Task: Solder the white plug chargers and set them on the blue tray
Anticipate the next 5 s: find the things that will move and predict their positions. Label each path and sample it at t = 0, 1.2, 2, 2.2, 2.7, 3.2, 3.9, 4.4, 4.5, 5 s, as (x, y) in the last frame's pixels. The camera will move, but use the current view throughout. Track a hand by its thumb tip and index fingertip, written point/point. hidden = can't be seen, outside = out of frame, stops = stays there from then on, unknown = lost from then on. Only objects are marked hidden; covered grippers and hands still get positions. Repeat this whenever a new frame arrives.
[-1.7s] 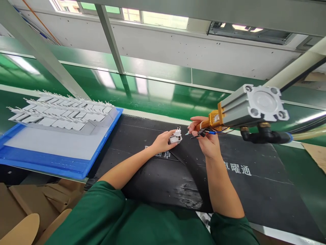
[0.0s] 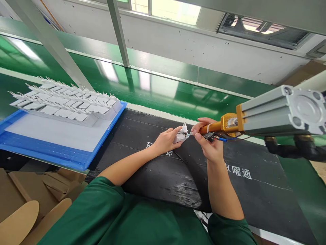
white plug charger: (182, 134) (184, 137) (178, 131) (177, 130) (177, 129) (178, 131) (178, 133) (171, 128) (171, 129) (172, 131)
hanging orange and silver dispensing tool: (233, 122) (235, 132) (235, 125) (236, 124) (236, 119) (236, 119) (234, 118) (232, 118) (230, 118) (225, 118)
left hand: (181, 142)/(182, 127) (186, 146)/(185, 129) (177, 136)/(176, 123) (177, 135)/(176, 122) (179, 133)/(177, 130) (181, 133)/(179, 133) (180, 137)/(179, 133) (174, 133)/(173, 122) (175, 130)/(175, 119) (174, 131)/(177, 124)
right hand: (195, 134)/(199, 120) (190, 143)/(195, 126) (201, 141)/(201, 123) (200, 141)/(202, 122) (202, 135)/(203, 120) stops

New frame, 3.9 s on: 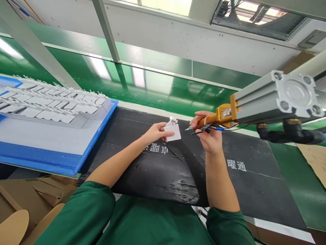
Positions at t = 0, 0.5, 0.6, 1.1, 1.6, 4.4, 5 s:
white plug charger: (173, 130) (165, 125) (166, 126) (167, 128) (167, 126) hidden hidden
hanging orange and silver dispensing tool: (228, 113) (226, 112) (224, 113) (218, 112) (217, 112) hidden hidden
blue tray loaded with chargers: (51, 131) (51, 131) (51, 131) (51, 131) (51, 131) (51, 131) (38, 134)
empty blue tray with foam liner: (6, 92) (6, 92) (6, 92) (6, 92) (6, 92) outside outside
left hand: (174, 134)/(174, 130) (169, 131)/(167, 119) (169, 127)/(170, 116) (169, 129)/(172, 121) (168, 132)/(167, 122) outside outside
right hand: (195, 132)/(196, 115) (195, 131)/(196, 115) (196, 131)/(197, 115) (194, 130)/(195, 115) (195, 130)/(194, 117) (90, 147)/(110, 130) (82, 147)/(98, 135)

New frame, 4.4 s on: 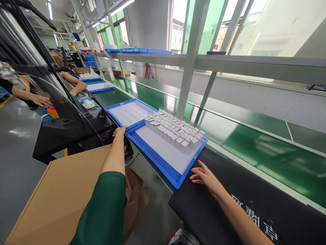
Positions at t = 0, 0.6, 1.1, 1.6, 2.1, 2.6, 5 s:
blue tray loaded with chargers: (167, 145) (169, 143) (144, 119) (118, 97) (118, 97) (118, 97) hidden
empty blue tray with foam liner: (129, 113) (124, 91) (116, 77) (127, 119) (161, 139) (171, 147) (171, 147)
left hand: (129, 124)/(125, 125) (103, 107)/(103, 103) (59, 110)/(65, 102) (98, 145)/(97, 140) (149, 165)/(146, 155) (165, 186)/(145, 171) unknown
right hand: (190, 168)/(198, 159) (180, 163)/(187, 158) (143, 131)/(146, 129) (152, 130)/(153, 132) (220, 168)/(213, 163) (252, 227)/(237, 210) (307, 235)/(299, 222)

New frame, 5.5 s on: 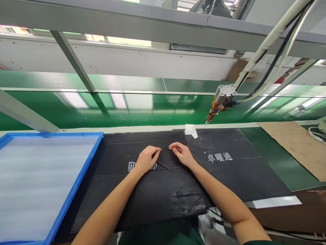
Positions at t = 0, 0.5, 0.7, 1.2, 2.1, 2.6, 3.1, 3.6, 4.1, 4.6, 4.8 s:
hanging orange and silver dispensing tool: (217, 105) (221, 98) (212, 98) (214, 109) (206, 126) (194, 123) (188, 120) (189, 118) (189, 116) (193, 113) (197, 108)
white tissue: (191, 131) (191, 131) (191, 131) (191, 131) (177, 145) (179, 150) (175, 144) (179, 144) (175, 145) (174, 145) (167, 139)
left hand: (158, 151)/(161, 152) (158, 151)/(162, 151) (158, 151)/(161, 151) (179, 127)/(180, 126) (177, 137)/(175, 139) (179, 142)/(178, 142) (173, 139)/(174, 139) (176, 136)/(177, 139) (172, 137)/(174, 140) (172, 134)/(171, 140) (164, 131)/(164, 134)
right hand: (172, 149)/(169, 148) (208, 113)/(209, 107) (197, 113)/(199, 111) (197, 125)/(196, 126) (183, 140)/(179, 140) (179, 138)/(178, 139) (176, 133)/(175, 135) (176, 133)/(174, 135) (175, 133)/(173, 134) (176, 131)/(174, 132) (180, 125)/(179, 124)

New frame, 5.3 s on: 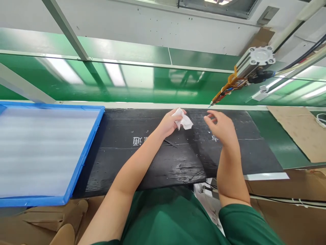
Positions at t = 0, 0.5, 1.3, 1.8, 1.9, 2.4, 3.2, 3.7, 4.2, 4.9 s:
white tissue: (183, 119) (201, 143) (175, 104) (138, 107) (142, 97) (183, 110) (202, 121) (216, 103) (218, 95) (196, 130)
thin black pointed stick: (170, 143) (157, 131) (131, 109) (108, 102) (110, 103) (132, 110) (156, 137) (157, 135) (158, 132) (159, 138)
white plug charger: (260, 94) (260, 94) (260, 94) (260, 94) (260, 94) (260, 94) (260, 94) (260, 94) (260, 94) (197, 85)
left hand: (184, 119)/(185, 114) (193, 139)/(197, 122) (135, 114)/(133, 114) (118, 108)/(117, 109) (118, 108)/(118, 109) (134, 115)/(132, 114) (157, 137)/(157, 138) (159, 138)/(161, 138) (159, 136)/(161, 137) (161, 141)/(164, 141)
right hand: (202, 117)/(204, 110) (196, 141)/(194, 137) (176, 107)/(175, 109) (146, 116)/(143, 117) (146, 110)/(142, 112) (184, 117)/(177, 115) (206, 120)/(203, 120) (215, 97)/(216, 96) (214, 104)/(216, 106) (191, 88)/(195, 83)

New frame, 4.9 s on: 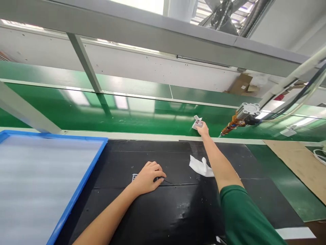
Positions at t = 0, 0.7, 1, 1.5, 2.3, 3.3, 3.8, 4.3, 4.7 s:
hanging orange and silver dispensing tool: (237, 120) (237, 120) (237, 120) (237, 120) (210, 129) (208, 156) (212, 166) (213, 182) (209, 171)
thin black pointed stick: (162, 180) (159, 188) (157, 193) (153, 204) stops
white plug charger: (197, 123) (169, 181) (167, 184) (150, 186) (145, 184) (145, 175) (148, 175) (149, 182) (140, 171)
left hand: (163, 179)/(165, 179) (158, 173)/(162, 154) (159, 173)/(168, 160) (164, 174)/(161, 156) (162, 173)/(162, 159) (160, 167)/(157, 158) (163, 169)/(160, 161) (167, 174)/(163, 162) (156, 163)/(153, 157)
right hand: (191, 122)/(194, 118) (170, 185)/(165, 166) (167, 182)/(166, 166) (204, 154)/(211, 145) (187, 143)/(192, 129) (166, 169)/(176, 142) (165, 184)/(176, 147) (169, 197)/(173, 151) (172, 185)/(176, 148)

